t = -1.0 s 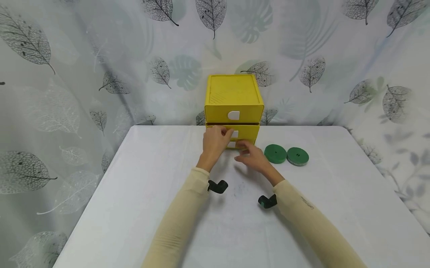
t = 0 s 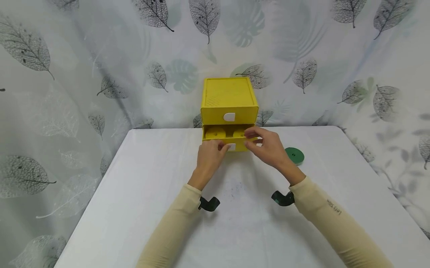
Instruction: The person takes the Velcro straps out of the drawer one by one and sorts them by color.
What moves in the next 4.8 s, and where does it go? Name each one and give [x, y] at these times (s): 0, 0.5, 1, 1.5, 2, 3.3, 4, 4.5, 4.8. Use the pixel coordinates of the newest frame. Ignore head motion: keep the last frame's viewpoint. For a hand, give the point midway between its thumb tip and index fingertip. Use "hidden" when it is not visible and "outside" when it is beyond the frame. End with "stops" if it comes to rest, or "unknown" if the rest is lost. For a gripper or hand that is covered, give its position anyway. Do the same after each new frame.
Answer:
yellow drawer with white tab: [230, 139] [229, 144] [229, 148] [229, 150] stops
small yellow Velcro roll: [240, 134] [240, 134] [240, 134] [240, 134] [237, 149] [240, 153] [241, 147] [244, 139] [247, 138]
left hand: [230, 147] [229, 156] [229, 161] [230, 164] [230, 168] stops
right hand: [247, 138] [246, 136] [244, 140] [243, 146] [244, 150] [245, 157] [244, 150] [249, 142] [252, 141]

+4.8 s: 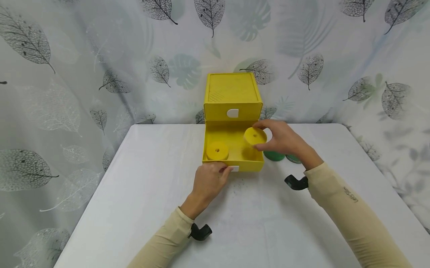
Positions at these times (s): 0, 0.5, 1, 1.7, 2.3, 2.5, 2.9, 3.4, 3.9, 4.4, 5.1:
small yellow Velcro roll: [255, 136] [264, 135] [272, 141] [274, 148] [277, 157] [278, 160] [278, 164] [277, 169] [278, 170] stops
right hand: [256, 138] [264, 137] [272, 141] [274, 148] [276, 159] [277, 161] [278, 164] [278, 169] [278, 170] [278, 167] [251, 142]

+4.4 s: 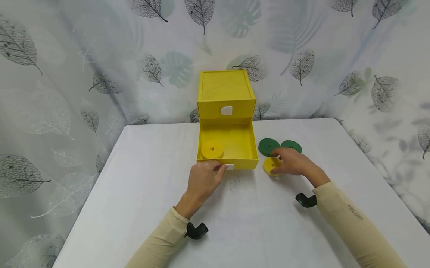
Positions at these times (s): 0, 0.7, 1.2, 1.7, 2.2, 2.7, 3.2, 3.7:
right hand: [272, 163] [245, 139] [235, 142] [226, 145] [219, 150] stops

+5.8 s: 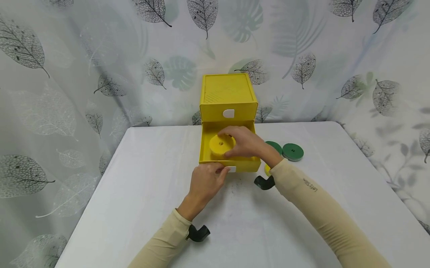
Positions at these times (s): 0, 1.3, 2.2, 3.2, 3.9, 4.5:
large yellow Velcro roll: [221, 144] [236, 140] [249, 138] [269, 139] [277, 144] [289, 151]
left hand: [230, 169] [229, 169] [228, 168] [227, 164] [228, 162] [228, 159]
right hand: [223, 146] [238, 143] [250, 141] [271, 141] [280, 145] [291, 153]

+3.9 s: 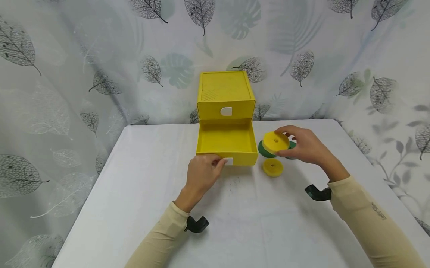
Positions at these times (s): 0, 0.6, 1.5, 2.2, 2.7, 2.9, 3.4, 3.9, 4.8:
yellow drawer with white tab: [227, 146] [227, 144] [227, 141] [228, 136] [227, 134] [227, 133] [226, 126] stops
large yellow Velcro roll: [275, 142] [286, 149] [296, 160] [297, 166] [296, 168] [295, 168] [294, 167] [294, 167] [294, 164]
left hand: [226, 161] [226, 158] [227, 152] [228, 143] [227, 139] [226, 137] [225, 135] [224, 137] [225, 143]
right hand: [278, 144] [289, 151] [297, 161] [298, 167] [297, 168] [296, 169] [295, 169] [295, 168] [280, 154]

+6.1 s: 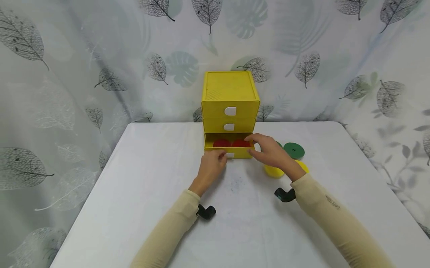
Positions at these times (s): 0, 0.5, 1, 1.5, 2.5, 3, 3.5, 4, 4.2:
yellow drawer with white tab: [229, 147] [229, 149] [230, 151] [230, 154] stops
red Velcro roll: [241, 144] [241, 144] [241, 144] [242, 155] [240, 154] [240, 151] [244, 148] [250, 147] [252, 147]
left hand: [228, 155] [229, 157] [228, 162] [230, 167] stops
right hand: [249, 146] [243, 144] [243, 147] [243, 156] [240, 157] [241, 153] [245, 149] [251, 148] [252, 149]

